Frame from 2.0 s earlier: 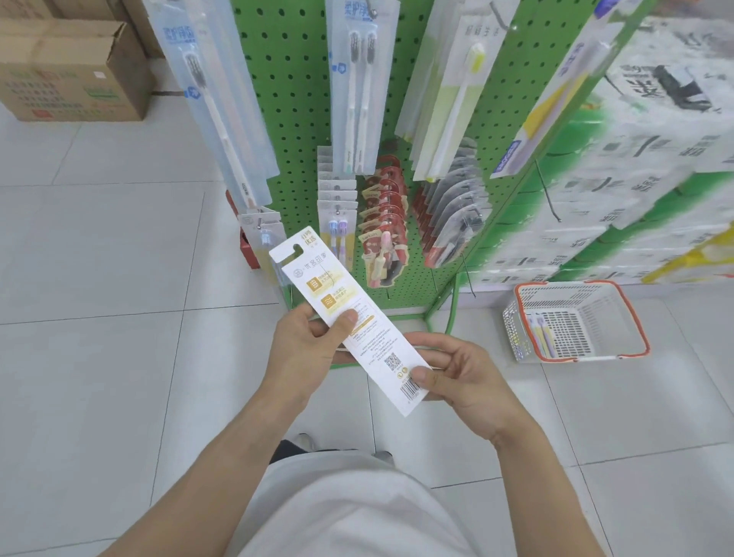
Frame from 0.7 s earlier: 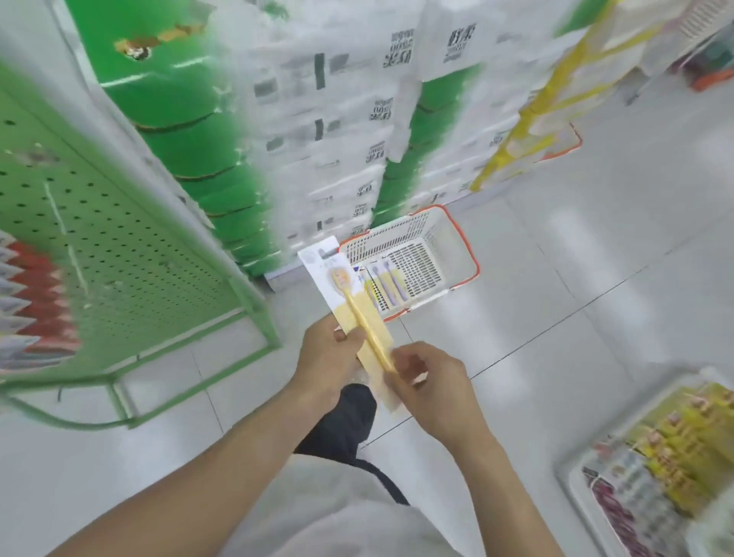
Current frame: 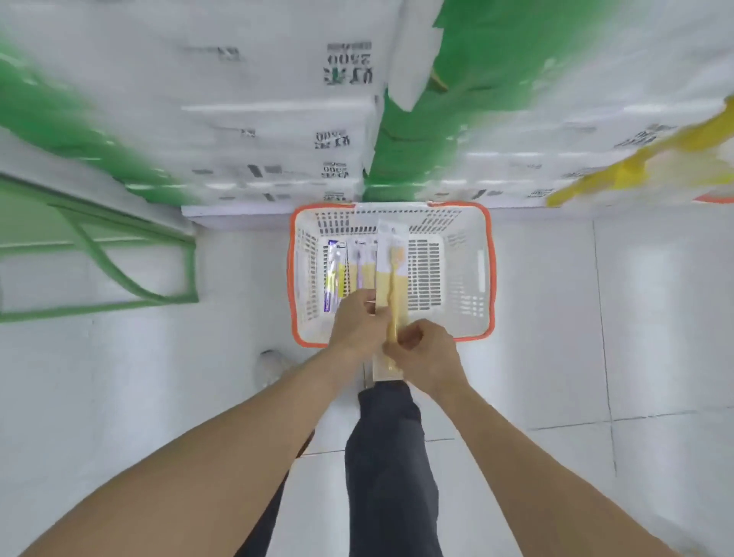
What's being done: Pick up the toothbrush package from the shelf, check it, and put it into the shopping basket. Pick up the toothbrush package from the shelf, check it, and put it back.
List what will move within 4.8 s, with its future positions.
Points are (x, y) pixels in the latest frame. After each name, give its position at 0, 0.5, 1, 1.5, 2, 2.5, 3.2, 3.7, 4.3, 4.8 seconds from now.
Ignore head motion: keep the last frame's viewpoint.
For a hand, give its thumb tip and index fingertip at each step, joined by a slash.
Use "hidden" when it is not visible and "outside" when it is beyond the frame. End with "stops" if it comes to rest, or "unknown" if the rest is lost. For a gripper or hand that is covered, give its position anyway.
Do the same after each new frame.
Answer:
yellow single toothbrush package: (391, 299) (404, 277) stops
left hand: (386, 307)/(380, 292) (375, 309)/(377, 304) (355, 322)/(356, 323) (305, 524)/(308, 534) outside outside unknown
right hand: (385, 345)/(398, 345) (411, 302)/(412, 305) (411, 316)/(407, 320) (376, 499)/(376, 506) outside outside unknown

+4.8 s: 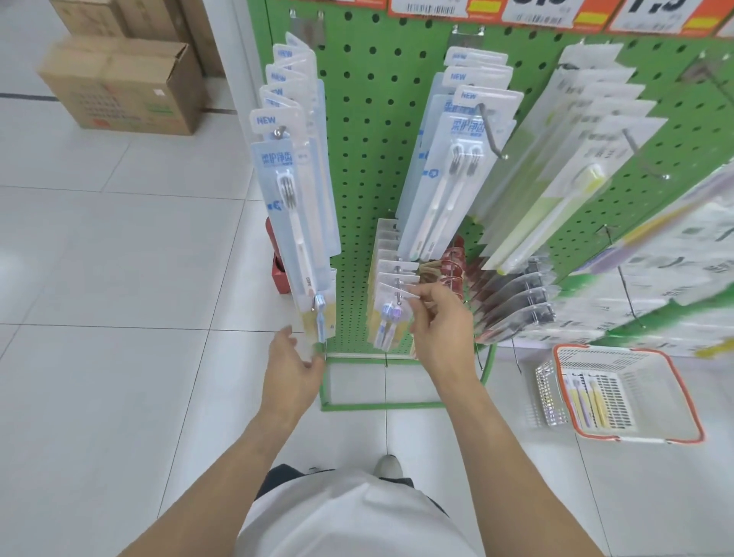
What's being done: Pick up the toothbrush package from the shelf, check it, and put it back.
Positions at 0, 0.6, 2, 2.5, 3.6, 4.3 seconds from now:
yellow-white twin toothbrush package: (391, 318) (393, 327) (379, 398) (364, 405) (350, 386) (330, 380)
left hand: (318, 351)/(292, 328) (376, 313)/(380, 304) (351, 340)/(365, 359) (325, 355)/(345, 353) (308, 364)/(326, 365) (310, 359)/(329, 370)
right hand: (415, 299)/(410, 294) (417, 299)/(410, 293) (376, 374)/(371, 373) (364, 429)/(357, 413) (399, 426)/(383, 435) (364, 450)/(362, 424)

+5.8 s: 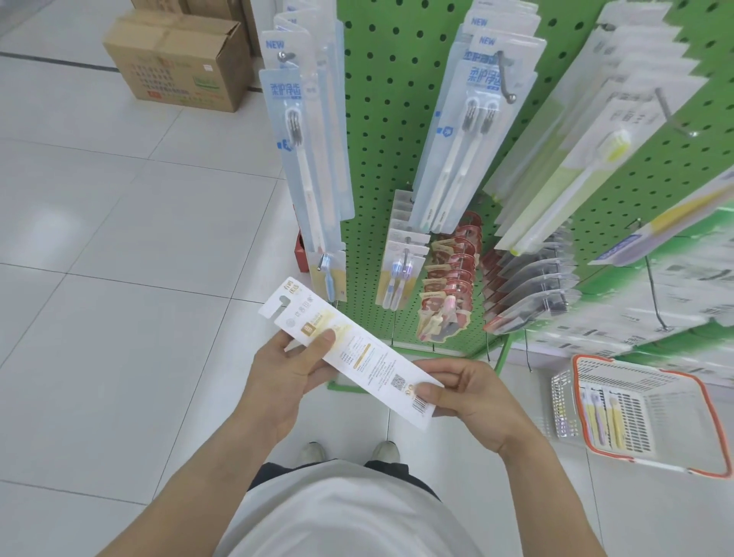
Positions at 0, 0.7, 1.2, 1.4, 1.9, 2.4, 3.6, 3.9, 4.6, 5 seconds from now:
yellow-white twin toothbrush package: (350, 353) (338, 352) (327, 358) (336, 370) (361, 348) (392, 325) (400, 295) (407, 296) stops
left hand: (331, 337)/(330, 326) (330, 345)/(324, 336) (330, 342)/(307, 340) (325, 352)/(320, 355) (362, 339)/(367, 312) (395, 305)/(390, 292) (380, 278)/(385, 254) (380, 238)/(392, 227) (378, 239)/(396, 233) (371, 247)/(395, 233)
right hand: (417, 392)/(408, 370) (399, 412)/(400, 392) (388, 396)/(372, 381) (391, 404)/(371, 390) (386, 344)/(392, 317) (409, 303)/(411, 300) (424, 270)/(417, 268) (428, 267)/(419, 270) (427, 263)/(418, 264) (425, 263)/(418, 262)

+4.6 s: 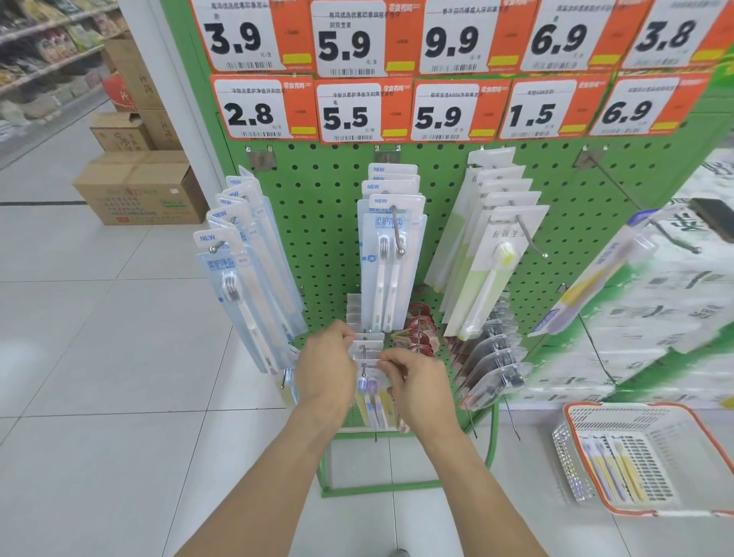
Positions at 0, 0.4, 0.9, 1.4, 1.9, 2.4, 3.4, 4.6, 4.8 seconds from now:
yellow-white twin toothbrush package: (374, 397) (372, 397) (365, 394) (357, 389) stops
yellow-white twin toothbrush package: (367, 358) (358, 359) (333, 393) (323, 450) (342, 488) (350, 485) (331, 468) (346, 444) (346, 439)
left hand: (334, 346)/(350, 337) (328, 355)/(348, 337) (314, 390)/(320, 395) (282, 412)/(292, 398) (306, 420)/(322, 420) (311, 430)/(336, 431) (311, 452)/(321, 438) (330, 469)/(358, 473) (329, 468)/(357, 472)
right hand: (384, 361)/(376, 363) (381, 361)/(375, 361) (384, 361)/(378, 362) (370, 409)/(370, 395) (348, 443)/(344, 456) (353, 463)/(355, 450) (351, 529)/(346, 501) (365, 531)/(365, 514) (367, 530)/(367, 516)

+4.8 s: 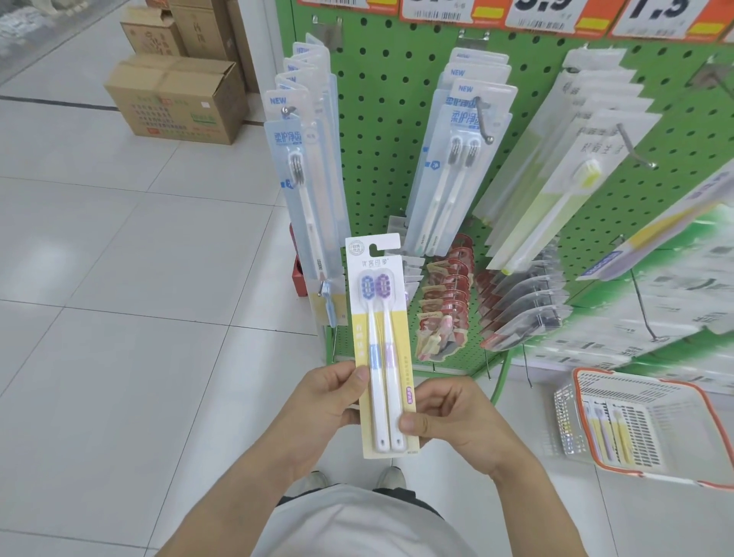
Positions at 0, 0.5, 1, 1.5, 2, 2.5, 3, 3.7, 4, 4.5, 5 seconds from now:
yellow-white twin toothbrush package: (383, 346) (372, 334) (381, 353) (381, 357) (401, 373) (400, 366) (402, 344) (413, 351) (390, 364) (396, 367) (404, 351)
left hand: (365, 368)/(389, 377) (396, 372)/(373, 330) (357, 374)/(362, 341) (381, 378)/(376, 349) (399, 389)/(402, 363) (400, 402)/(395, 362) (403, 418)/(404, 369) (375, 360)/(403, 366) (395, 373)/(397, 356) (398, 352)/(393, 333) (402, 327)/(405, 316)
right hand: (397, 424)/(398, 413) (370, 424)/(388, 412) (403, 376)/(407, 352) (397, 391)/(397, 379) (418, 332)/(419, 319) (411, 340)/(411, 316) (413, 367)/(414, 345) (420, 363)/(413, 335) (423, 351)/(377, 356) (393, 391)/(387, 387) (420, 317)/(424, 298)

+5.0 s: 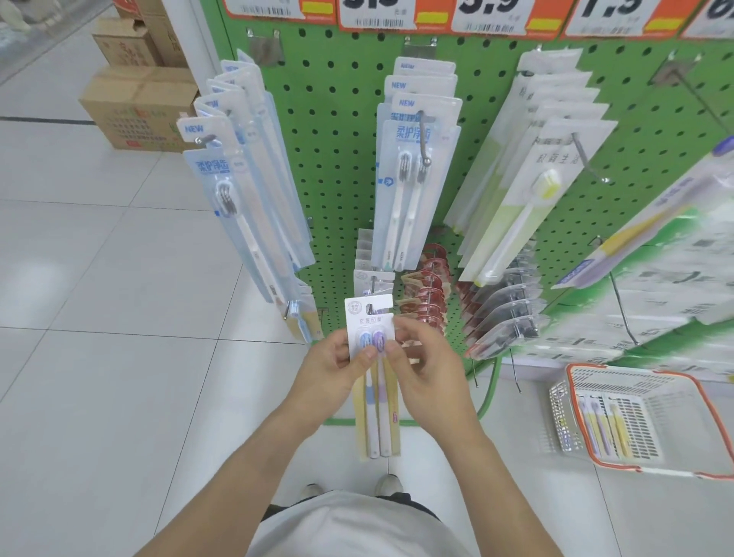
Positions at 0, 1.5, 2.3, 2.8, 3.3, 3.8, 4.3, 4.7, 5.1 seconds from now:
yellow-white twin toothbrush package: (374, 374) (369, 337) (370, 338) (371, 341) (365, 333) (360, 335) hidden hidden hidden
yellow-white twin toothbrush package: hidden (374, 282) (371, 282) (358, 289) (335, 347) (332, 384) (373, 423) (361, 413) (354, 412)
left hand: (372, 348)/(375, 335) (356, 277)/(362, 265) (339, 275)/(356, 266) (321, 295)/(338, 296) (317, 335)/(326, 336) (293, 336)/(298, 333) (335, 357)/(359, 356) (334, 357)/(359, 357) (334, 369)/(353, 362)
right hand: (387, 339)/(391, 318) (384, 301)/(367, 294) (383, 297)/(371, 291) (384, 296)/(370, 289) (379, 300)/(370, 291) (358, 353)/(367, 327) (357, 391)/(345, 377) (354, 405)/(347, 388) (348, 446)/(340, 423)

